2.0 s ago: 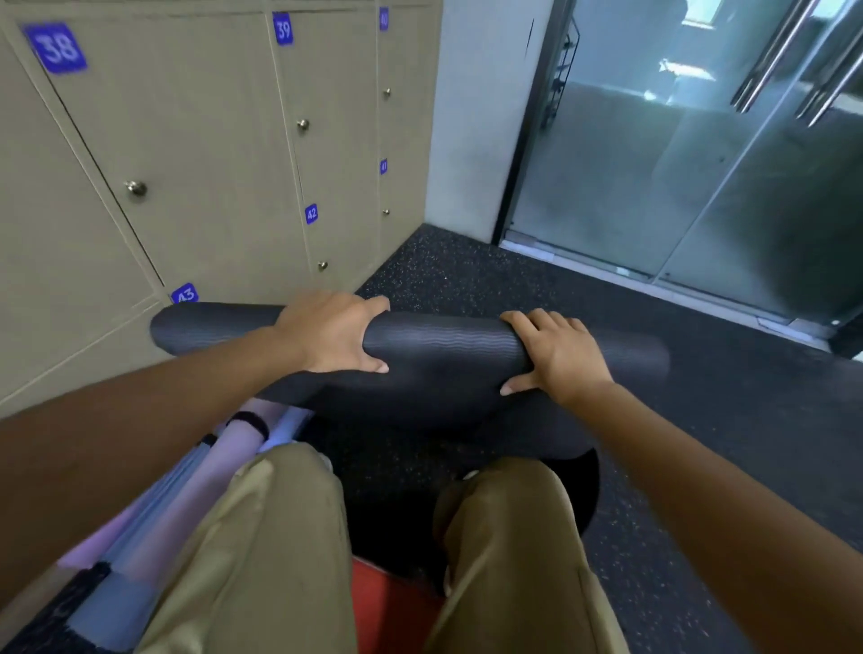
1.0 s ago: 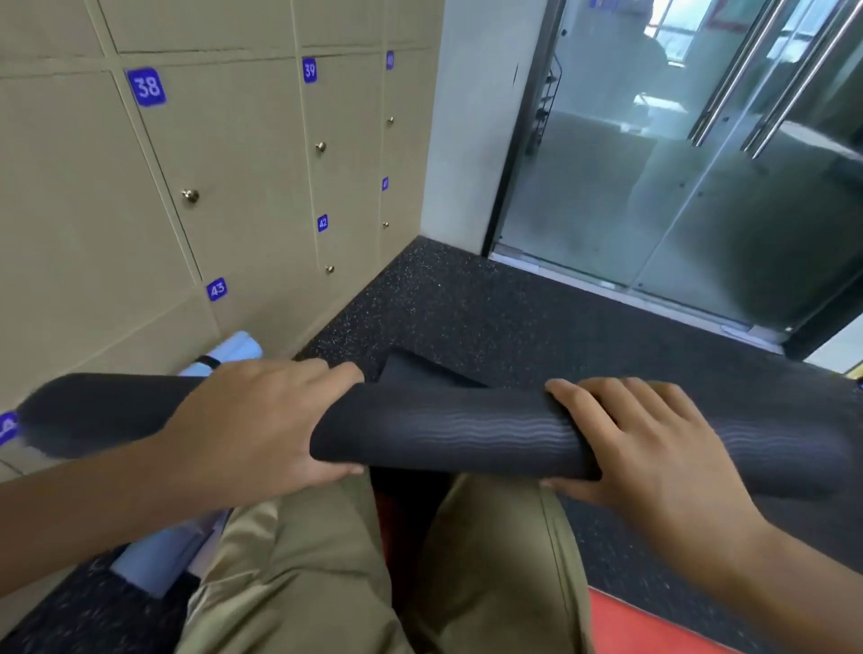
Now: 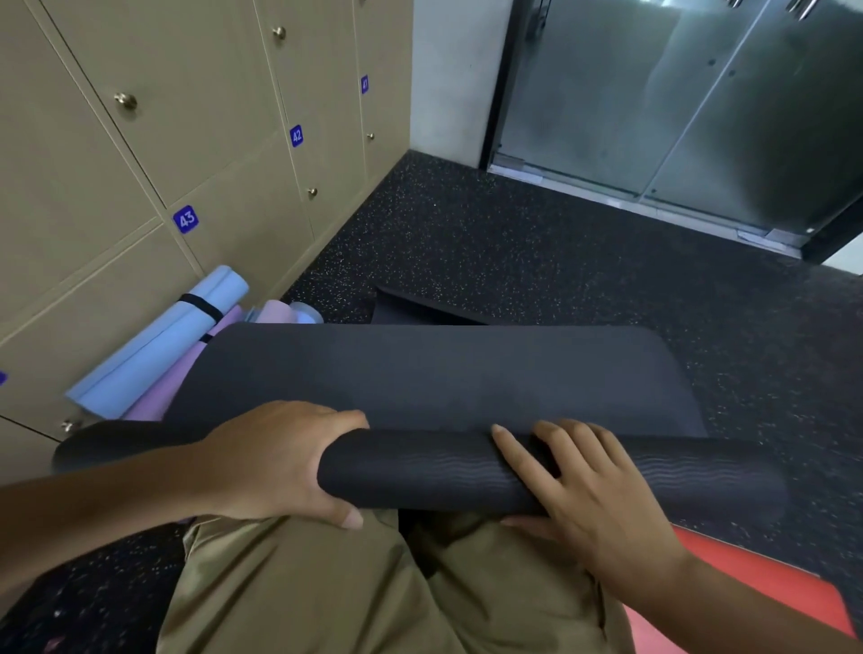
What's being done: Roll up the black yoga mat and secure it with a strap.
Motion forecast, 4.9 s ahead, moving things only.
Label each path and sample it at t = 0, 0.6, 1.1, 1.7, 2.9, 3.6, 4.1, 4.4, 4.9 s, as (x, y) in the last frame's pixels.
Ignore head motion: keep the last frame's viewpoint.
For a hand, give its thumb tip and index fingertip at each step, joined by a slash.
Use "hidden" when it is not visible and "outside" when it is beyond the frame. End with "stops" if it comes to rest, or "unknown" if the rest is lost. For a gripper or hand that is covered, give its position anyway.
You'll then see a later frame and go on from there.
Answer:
black yoga mat: (425, 438) (436, 411) (431, 390) (437, 369) (437, 329) (449, 314) (443, 304) (439, 306) (435, 305)
left hand: (366, 527)/(365, 452) (395, 466)/(375, 410) (399, 434)/(392, 376) (414, 381)/(389, 374) (411, 280)/(391, 297) (438, 311)/(401, 300) (420, 297)/(408, 286) (396, 342)/(393, 283) (396, 323)/(391, 300)
right hand: (504, 507)/(510, 421) (498, 480)/(500, 399) (483, 446)/(482, 382) (484, 365)/(495, 354) (479, 295)/(503, 324) (484, 283)/(507, 298) (474, 261)/(498, 293) (465, 261)/(485, 295) (465, 321)/(478, 290)

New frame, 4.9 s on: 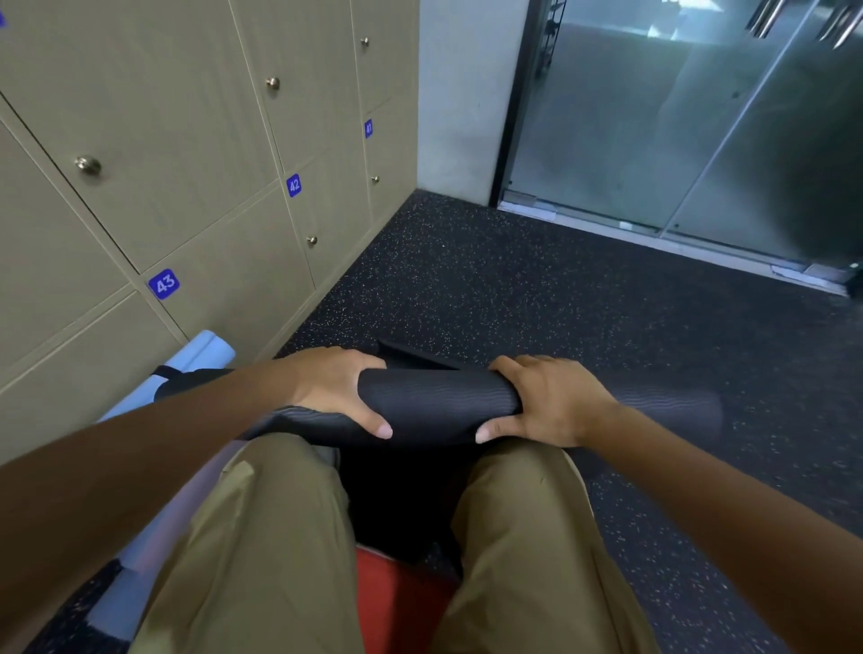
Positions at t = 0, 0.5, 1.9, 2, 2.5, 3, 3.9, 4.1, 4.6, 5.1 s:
black yoga mat: (438, 407) (422, 408) (426, 379) (417, 449) outside outside (424, 618) (425, 599) (422, 579) (434, 531)
left hand: (389, 436)/(385, 399) (364, 451)/(374, 375) (233, 420)/(195, 244) (204, 550)/(186, 332) outside outside outside/(333, 577) outside/(340, 556) (365, 653)/(328, 509) (373, 556)/(358, 475)
right hand: (477, 436)/(492, 380) (477, 397)/(488, 394) (641, 423)/(630, 196) (657, 533)/(635, 287) outside outside/(584, 650) outside/(532, 546) outside/(529, 542) (487, 607)/(501, 512) (482, 539)/(530, 485)

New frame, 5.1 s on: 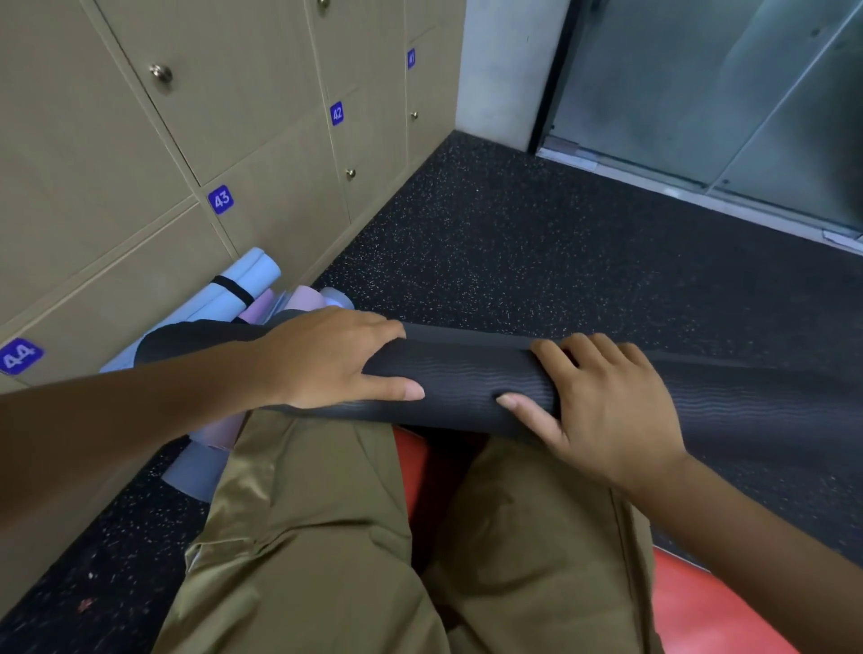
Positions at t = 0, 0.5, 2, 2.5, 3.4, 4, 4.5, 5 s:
black yoga mat: (465, 384) (478, 361) (475, 306) (474, 303) (471, 261) (498, 159) (483, 413) (470, 472)
left hand: (418, 387)/(403, 344) (439, 359)/(393, 324) (437, 332)/(410, 291) (431, 312)/(415, 284) (418, 262)/(410, 211) (379, 185)/(350, 67) (318, 513)/(326, 372) (326, 608)/(346, 473)
right hand: (505, 387)/(547, 362) (508, 321)/(530, 350) (519, 275)/(540, 271) (510, 262)/(532, 294) (551, 290)/(544, 194) (649, 220)/(690, 24) (641, 491)/(673, 340) (579, 624)/(600, 451)

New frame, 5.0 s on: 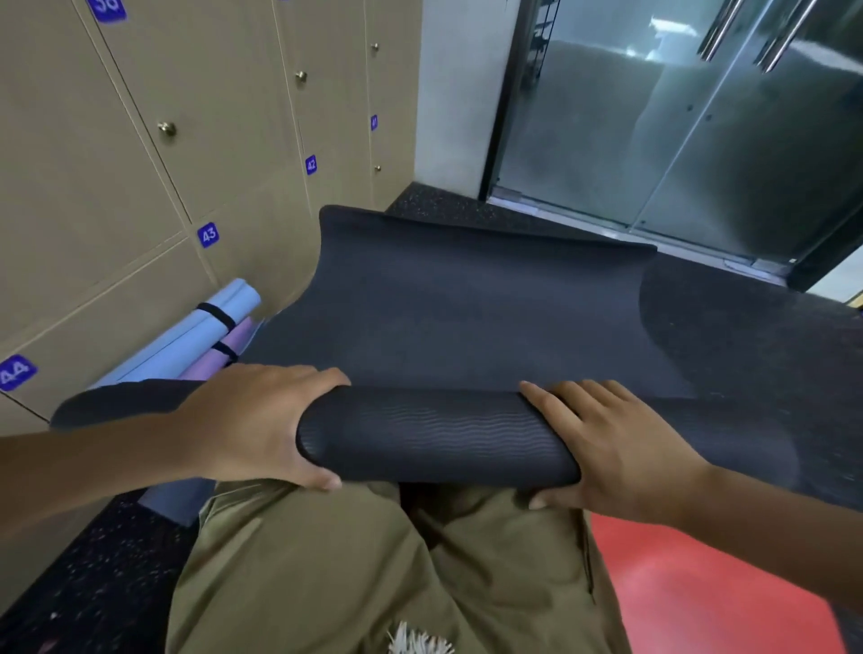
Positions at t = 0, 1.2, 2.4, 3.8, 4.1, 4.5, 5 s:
black yoga mat: (442, 398) (438, 355) (445, 324) (442, 299) (441, 303) (434, 296) (439, 303)
left hand: (341, 493)/(349, 406) (364, 416)/(389, 346) (399, 328)/(387, 325) (412, 278)/(402, 276) (413, 336)/(401, 274) (406, 312)/(400, 287) (396, 332)/(411, 269)
right hand: (527, 501)/(535, 383) (489, 385)/(486, 340) (473, 312)/(484, 317) (468, 263)/(472, 289) (463, 263)/(475, 291) (469, 310)/(471, 270) (475, 311)/(472, 293)

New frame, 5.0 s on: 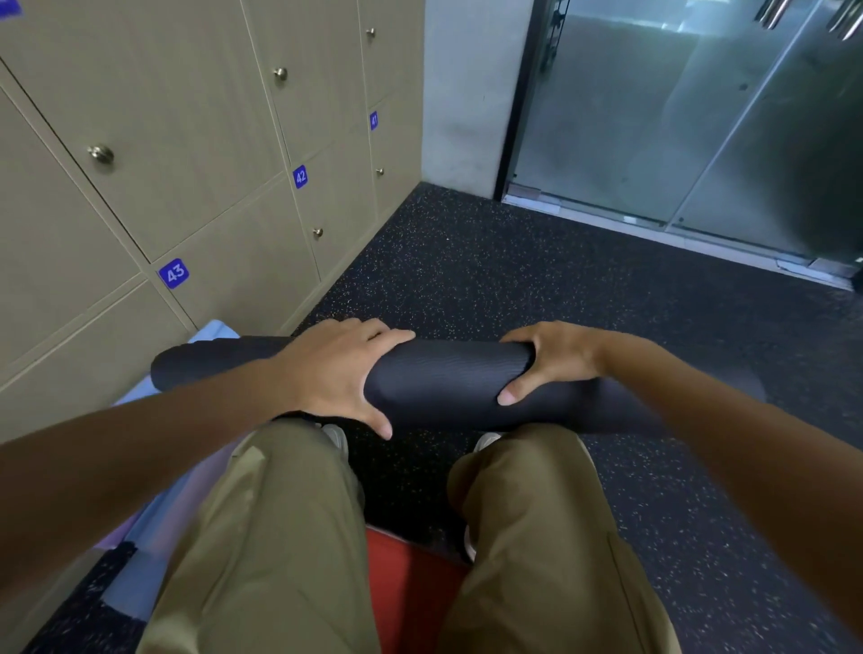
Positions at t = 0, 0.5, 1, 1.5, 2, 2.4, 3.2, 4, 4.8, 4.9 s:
black yoga mat: (452, 386) (455, 375) (460, 316) (454, 488) (434, 630) (441, 591) (443, 516) (462, 449) (475, 400) (471, 395)
left hand: (393, 437)/(413, 335) (392, 405)/(407, 323) (369, 358)/(395, 253) (291, 576)/(333, 388) outside/(345, 547) outside/(353, 507) (355, 539)/(368, 440) (452, 519)/(426, 383) (476, 470)/(453, 338) (471, 466)/(455, 338)
right hand: (503, 402)/(496, 364) (502, 371)/(503, 341) (568, 378)/(553, 233) (610, 578)/(615, 398) outside/(555, 543) outside/(530, 513) (523, 569)/(521, 445) (537, 429)/(528, 388) (535, 352)/(522, 360) (532, 346)/(523, 359)

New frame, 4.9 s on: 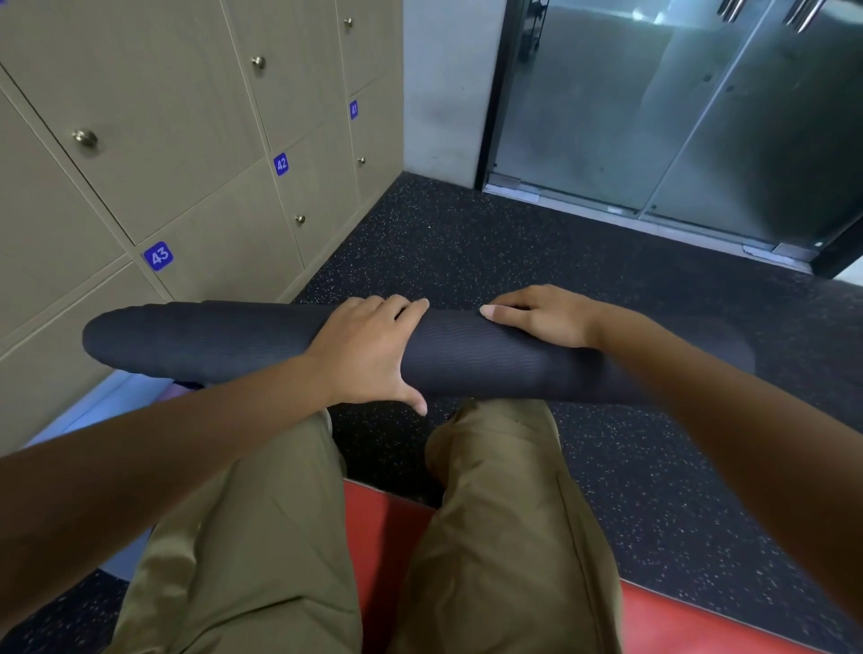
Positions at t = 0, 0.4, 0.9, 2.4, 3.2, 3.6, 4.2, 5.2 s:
black yoga mat: (431, 352) (438, 344) (524, 189) (411, 309) (412, 316) (399, 341) (392, 347) (395, 358)
left hand: (430, 412)/(417, 303) (435, 383)/(421, 311) (488, 247)/(450, 181) (388, 242)/(356, 142) (460, 246)/(462, 206) (437, 285)/(432, 243) (417, 266)/(423, 244) (432, 305)/(419, 281)
right hand: (483, 306)/(480, 321) (500, 313)/(501, 313) (634, 115)/(689, 45) (392, 308)/(431, 259) (380, 325)/(433, 256) (366, 358)/(420, 292) (364, 367)/(416, 300) (362, 374)/(414, 313)

